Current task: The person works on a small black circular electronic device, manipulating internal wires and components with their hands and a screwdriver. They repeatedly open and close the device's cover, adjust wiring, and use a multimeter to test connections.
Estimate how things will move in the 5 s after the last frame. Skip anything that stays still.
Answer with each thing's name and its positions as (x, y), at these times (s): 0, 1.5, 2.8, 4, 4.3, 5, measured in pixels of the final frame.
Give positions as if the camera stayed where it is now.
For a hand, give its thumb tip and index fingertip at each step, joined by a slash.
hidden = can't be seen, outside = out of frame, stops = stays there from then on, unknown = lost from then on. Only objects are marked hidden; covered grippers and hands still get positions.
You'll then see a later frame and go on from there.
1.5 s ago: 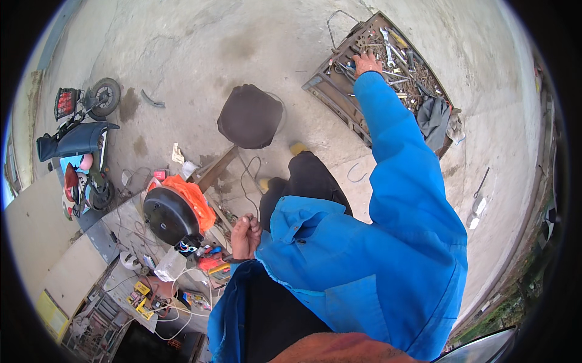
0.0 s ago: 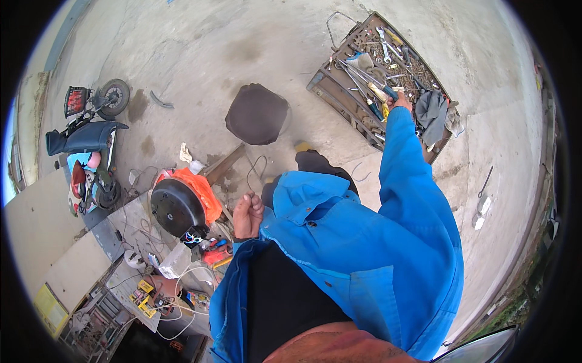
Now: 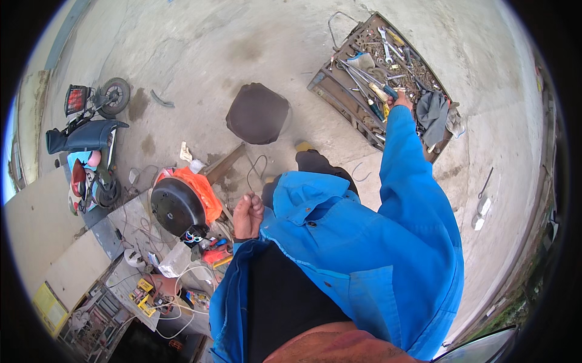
long screwdriver with teal and black handle: (378, 83) (285, 61) (166, 247) (171, 256) (172, 253) (172, 250)
small black electrical part: hidden (254, 192) (211, 254) (205, 257) stops
left hand: (244, 196)/(253, 194) (247, 196)/(255, 191) (211, 258)/(213, 252) (205, 261)/(207, 254) stops
right hand: (399, 89)/(396, 92) (307, 48)/(313, 34) (166, 246)/(158, 246) (170, 251)/(164, 258) (168, 247)/(164, 255) (173, 246)/(168, 251)

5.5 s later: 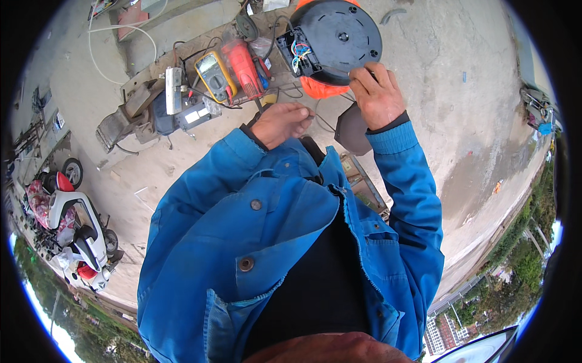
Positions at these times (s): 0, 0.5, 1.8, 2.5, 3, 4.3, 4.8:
long screwdriver with teal and black handle: (351, 80) (381, 139) hidden hidden hidden hidden hidden
small black electrical part: (312, 115) (331, 145) (377, 195) (341, 127) (322, 68) stops
left hand: (305, 111)/(313, 116) (326, 142)/(331, 143) (378, 191)/(375, 194) (326, 130)/(334, 136) (283, 106)/(294, 114) (278, 106)/(290, 110) (273, 107)/(285, 111)
right hand: (361, 93)/(356, 83) (392, 159)/(386, 149) (378, 214)/(381, 210) (347, 131)/(351, 127) (323, 67)/(326, 65) (325, 64)/(324, 61) (328, 64)/(323, 61)

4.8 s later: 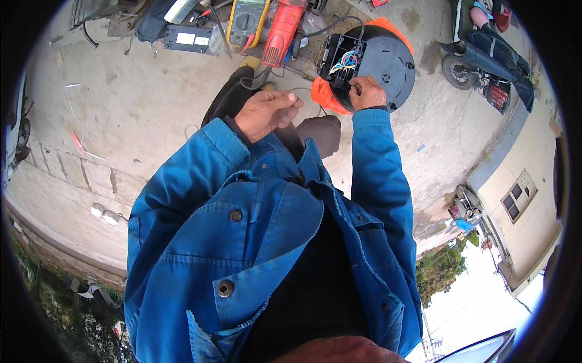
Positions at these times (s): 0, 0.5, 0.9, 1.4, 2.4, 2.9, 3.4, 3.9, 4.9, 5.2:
left hand: (293, 94)/(299, 105) (290, 96)/(297, 107) (291, 98)/(297, 108) (293, 99)/(299, 110) (291, 102)/(302, 105) (244, 74)/(259, 68) (182, 38)/(186, 31) (180, 31)/(184, 27) (218, 63)/(217, 55) (301, 88)/(303, 79)

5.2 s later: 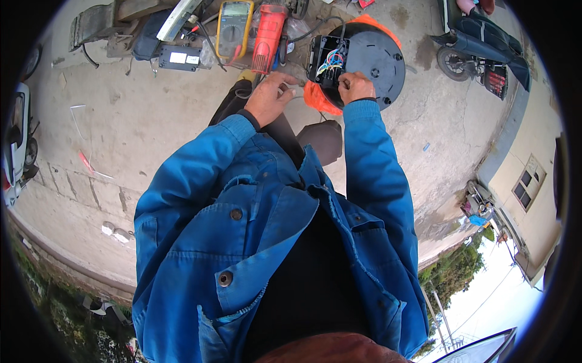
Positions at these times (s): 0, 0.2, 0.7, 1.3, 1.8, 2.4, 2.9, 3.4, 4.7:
long screwdriver with teal and black handle: hidden hidden hidden hidden hidden (282, 241) (279, 233) (282, 241) (381, 118)
small black electrical part: hidden hidden hidden (331, 91) (328, 114) (299, 154) hidden hidden hidden
left hand: (290, 92)/(291, 82) (300, 95)/(301, 86) (304, 96)/(305, 88) (324, 97)/(325, 89) (323, 113)/(323, 109) (312, 152)/(311, 149) (306, 191)/(306, 188) (305, 197)/(304, 201) (348, 88)/(351, 99)
right hand: (342, 82)/(341, 79) (340, 83)/(340, 80) (343, 83)/(339, 80) (336, 95)/(339, 89) (329, 119)/(332, 115) (279, 217)/(280, 217) (263, 227)/(266, 231) (266, 234)/(267, 239) (384, 135)/(399, 130)

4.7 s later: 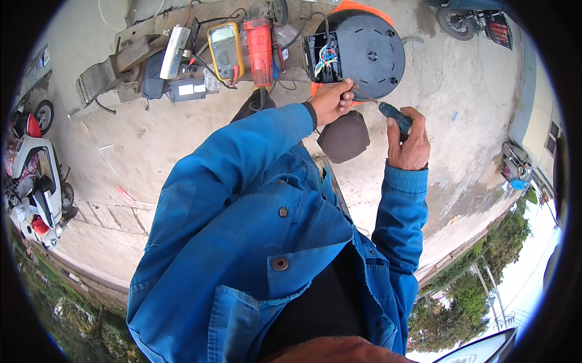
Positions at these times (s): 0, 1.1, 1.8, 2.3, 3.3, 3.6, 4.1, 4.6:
long screwdriver with teal and black handle: (380, 104) (369, 88) (372, 91) (370, 88) (376, 91) (382, 99) (393, 105) (392, 103)
left hand: (349, 79)/(355, 89) (350, 77)/(352, 89) (351, 76)/(355, 85) (351, 77)/(355, 86) (328, 88)/(329, 83) (328, 79)/(326, 73) (328, 73)/(328, 70) (331, 71)/(333, 69)
right hand: (390, 120)/(403, 111) (379, 106)/(388, 89) (383, 102)/(390, 88) (381, 107)/(387, 90) (380, 111)/(387, 95) (381, 116)/(389, 101) (380, 114)/(393, 103) (380, 114)/(395, 104)

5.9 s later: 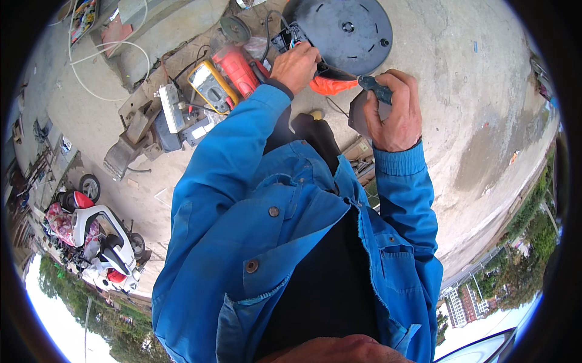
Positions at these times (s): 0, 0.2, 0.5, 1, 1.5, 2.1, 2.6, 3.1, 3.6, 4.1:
long screwdriver with teal and black handle: (360, 80) (360, 80) (366, 82) (399, 99) (426, 151) (367, 231) (370, 224) hidden hidden hidden
left hand: (314, 63)/(316, 60) (313, 65)/(315, 61) (313, 65)/(314, 60) (311, 63)/(314, 60) (307, 62)/(307, 58) (336, 101)/(340, 98) (389, 169)/(392, 166) (375, 175)/(377, 169) (374, 190)/(377, 186) (378, 196)/(379, 193)
right hand: (374, 95)/(381, 75) (376, 96)/(383, 76) (382, 96)/(390, 80) (413, 115)/(429, 106) (440, 176)/(447, 174) (359, 240)/(358, 237) (366, 232)/(363, 235) (371, 221)/(375, 225) (359, 224)/(364, 226) (371, 209)/(378, 209)

